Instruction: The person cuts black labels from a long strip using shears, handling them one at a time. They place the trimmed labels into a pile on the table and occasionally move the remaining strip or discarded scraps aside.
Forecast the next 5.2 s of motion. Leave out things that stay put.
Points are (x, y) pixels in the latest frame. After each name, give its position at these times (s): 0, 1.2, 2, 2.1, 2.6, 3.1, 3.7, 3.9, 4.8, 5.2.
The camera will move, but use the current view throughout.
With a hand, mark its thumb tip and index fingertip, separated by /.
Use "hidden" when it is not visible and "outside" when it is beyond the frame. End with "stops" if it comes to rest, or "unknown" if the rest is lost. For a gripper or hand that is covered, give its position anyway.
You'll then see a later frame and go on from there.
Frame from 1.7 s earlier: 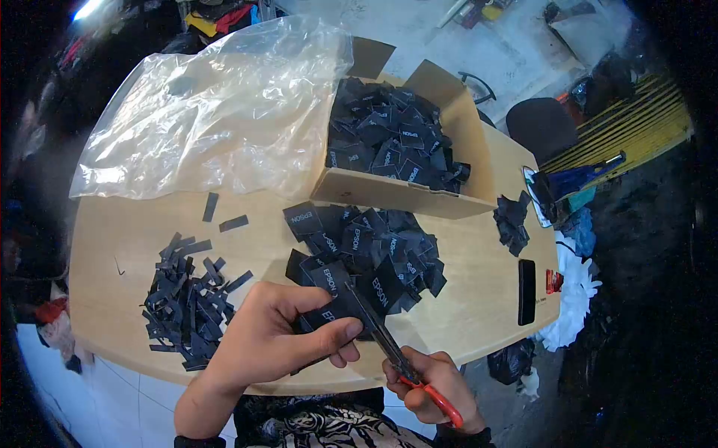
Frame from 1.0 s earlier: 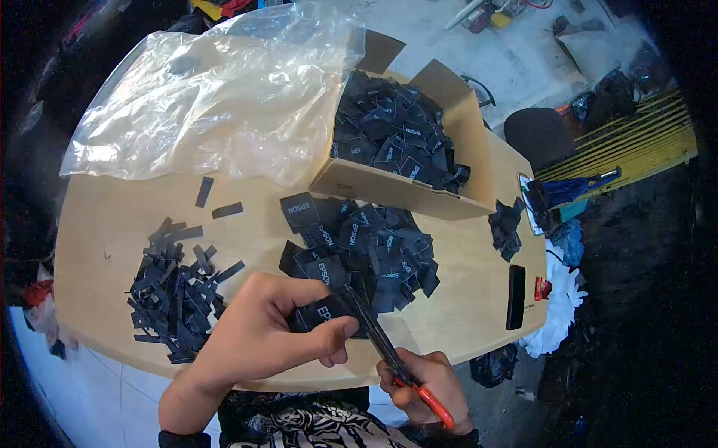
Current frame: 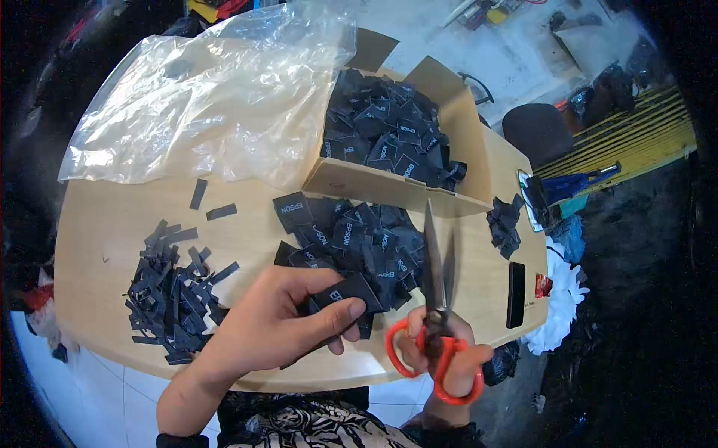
orange-handled shears: (435, 323) (491, 311) (413, 381) (407, 378) (396, 375) stops
black Epson label strip: (335, 299) (368, 328) (343, 316) (344, 315) (332, 314) (328, 314) stops
left hand: (363, 312)/(356, 321) (367, 336)/(366, 332) (361, 324)/(350, 317) (362, 325)/(350, 318) (349, 324)/(338, 320) (347, 322)/(332, 317) stops
right hand: (459, 354)/(414, 338) (430, 321)/(458, 304) (403, 425)/(398, 386) (406, 425)/(395, 383) (388, 423)/(379, 370) (376, 426)/(375, 372) (379, 418)/(375, 373) (381, 413)/(376, 375) (366, 403)/(381, 378) (386, 407)/(383, 381)

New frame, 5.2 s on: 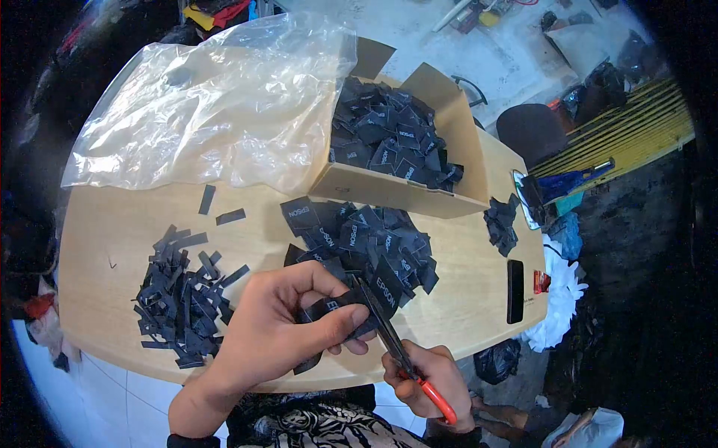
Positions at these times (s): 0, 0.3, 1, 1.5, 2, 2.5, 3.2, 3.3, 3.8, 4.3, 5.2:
orange-handled shears: (405, 364) (405, 365) (404, 362) (422, 324) (445, 325) (449, 327) (446, 328) (434, 337) (411, 341) (438, 304) (393, 379)
black Epson label strip: (339, 307) (337, 307) (333, 305) (340, 290) (283, 338) (295, 325) (354, 319) (366, 341) (362, 352) (358, 329) (325, 328)
left hand: (360, 314)/(348, 309) (360, 315)/(346, 311) (359, 310)/(347, 306) (355, 288)/(358, 287) (272, 342)/(295, 306) (301, 341)/(302, 329) (369, 326)/(375, 259) (375, 354)/(381, 277) (373, 369)/(370, 296) (353, 337)/(351, 338) (339, 335)/(333, 317)
right hand: (401, 394)/(394, 374) (382, 392)/(392, 373) (385, 383)/(392, 371) (420, 347)/(397, 340) (406, 338)/(416, 324) (420, 337)/(429, 327) (413, 341)/(422, 326) (394, 353)/(414, 324) (379, 352)/(398, 317) (396, 328)/(409, 302) (367, 423)/(375, 373)

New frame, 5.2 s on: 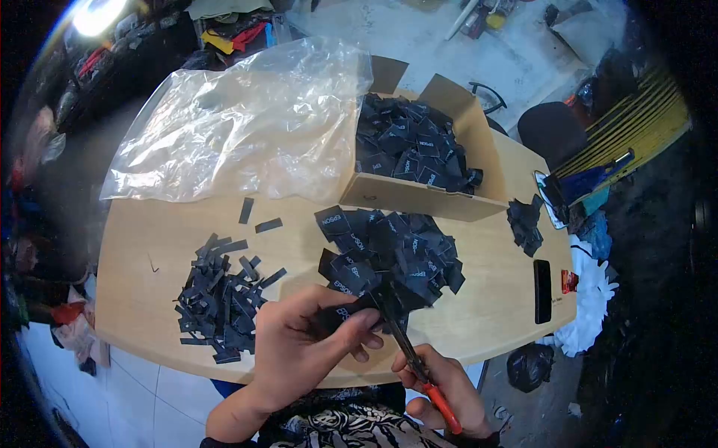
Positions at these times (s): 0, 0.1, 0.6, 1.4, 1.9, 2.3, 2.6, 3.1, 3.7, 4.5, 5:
orange-handled shears: (417, 367) (416, 367) (413, 365) (404, 361) (406, 360) (407, 361) (407, 361) (408, 361) (427, 343) (426, 336) (433, 325)
black Epson label strip: (353, 312) (352, 312) (343, 313) (337, 317) (335, 316) (335, 314) (334, 314) (333, 313) (369, 290) (374, 275) (378, 266)
left hand: (366, 319)/(361, 303) (365, 320)/(360, 305) (361, 322)/(350, 312) (356, 320)/(342, 310) (353, 318)/(341, 310) (353, 316)/(342, 310) (355, 315)/(344, 310) (355, 313)/(344, 309) (388, 290)/(380, 288) (393, 273)/(386, 278) (392, 262)/(387, 267)
right hand: (391, 409)/(401, 364) (389, 408)/(399, 364) (384, 412)/(392, 363) (396, 413)/(386, 363) (377, 393)/(389, 362) (378, 389)/(391, 363) (388, 391)/(398, 368) (382, 386)/(401, 368) (409, 358)/(415, 349) (402, 347)/(408, 331) (415, 335)/(418, 326)

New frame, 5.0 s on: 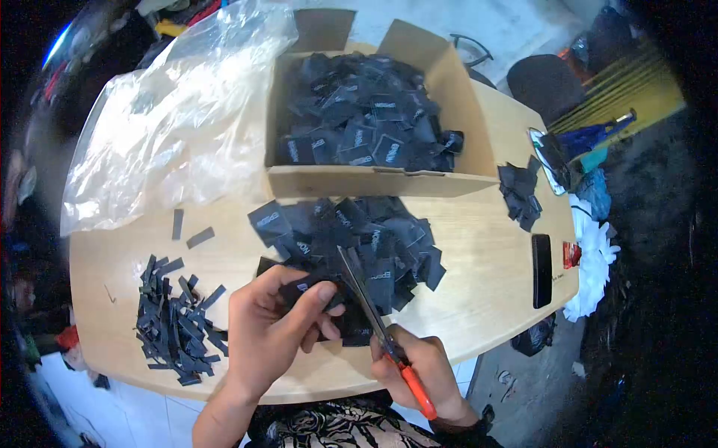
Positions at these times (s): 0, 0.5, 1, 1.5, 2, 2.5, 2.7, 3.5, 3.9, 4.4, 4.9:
orange-handled shears: (394, 351) (501, 345) (537, 304) (540, 298) (533, 299) (567, 303) (614, 294) (624, 324) (634, 355) (556, 346) (448, 405)
black Epson label strip: hidden hidden (540, 198) (535, 191) (563, 218) (600, 212) (617, 239) (592, 324) (578, 365) (439, 373) (317, 339)
left hand: (325, 285)/(323, 288) (384, 303)/(379, 268) (527, 190)/(530, 185) (530, 177)/(526, 174) (577, 191)/(573, 179) (617, 189)/(619, 175) (610, 243)/(630, 219) (589, 316)/(611, 279) (572, 382)/(575, 364) (439, 388)/(431, 384) (340, 351)/(336, 354)
right hand: (365, 370)/(378, 346) (538, 364)/(466, 356) (550, 306)/(529, 310) (551, 301)/(528, 306) (544, 300)/(519, 307) (566, 304)/(550, 305) (604, 284)/(603, 279) (612, 328)/(608, 317) (620, 361)/(616, 346) (519, 362)/(518, 341) (422, 440)/(432, 404)

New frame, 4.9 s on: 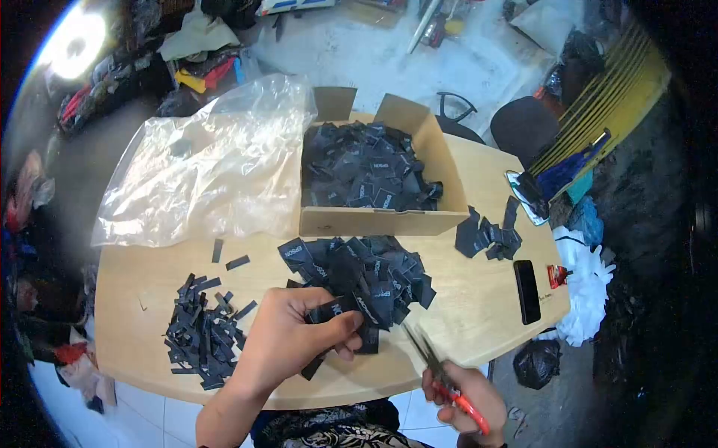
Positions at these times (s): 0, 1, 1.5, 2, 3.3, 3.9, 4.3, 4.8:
orange-handled shears: (443, 379) (411, 375) (401, 369) (401, 371) (396, 373) stops
black Epson label strip: (340, 312) (345, 320) (337, 321) (334, 323) (321, 326) stops
left hand: (356, 319)/(353, 326) (357, 329)/(353, 333) (353, 332)/(342, 338) (352, 334)/(345, 334) (342, 332)/(341, 326) (341, 330)/(338, 325) (346, 336)/(341, 329) (347, 329)/(342, 327)
right hand: (425, 407)/(431, 384) (381, 402)/(394, 372) (396, 404)/(386, 373) (388, 415)/(383, 373) (373, 411)/(378, 376) (375, 363)/(380, 378) (375, 372)/(382, 379) (370, 395)/(381, 376)

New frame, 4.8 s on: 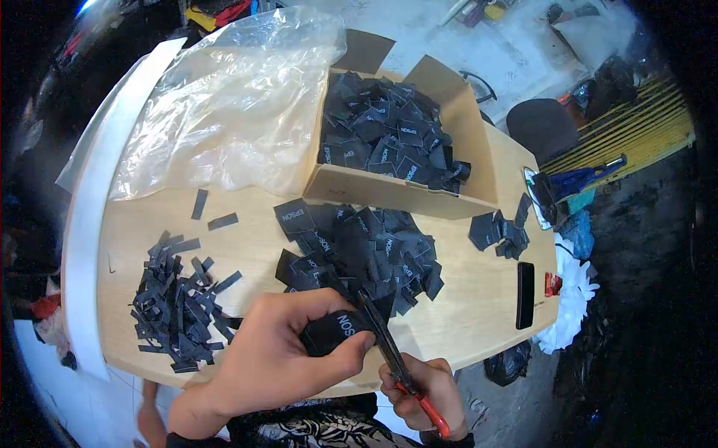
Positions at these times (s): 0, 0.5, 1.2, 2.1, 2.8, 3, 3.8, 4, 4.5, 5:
orange-handled shears: (404, 380) (405, 378) (402, 380) (393, 373) (394, 369) (394, 366) (471, 358) (494, 351) (506, 325) (440, 384)
black Epson label strip: (335, 330) (335, 329) (328, 333) (330, 333) (332, 327) (334, 321) (389, 383) (390, 378) (387, 356) (343, 325)
left hand: (369, 341)/(359, 334) (367, 339)/(356, 335) (360, 339)/(349, 338) (359, 340)/(351, 338) (362, 333)/(356, 330) (364, 330)/(357, 325) (399, 372)/(404, 336) (409, 394)/(407, 352) (391, 358)/(382, 358) (361, 329)/(355, 336)
right hand: (376, 406)/(385, 381) (391, 377)/(389, 387) (412, 422)/(387, 385) (395, 415)/(375, 370) (384, 349)/(378, 375) (378, 361)/(378, 372) (415, 387)/(433, 353) (428, 371)/(456, 344) (447, 333)/(475, 317) (425, 415)/(423, 386)

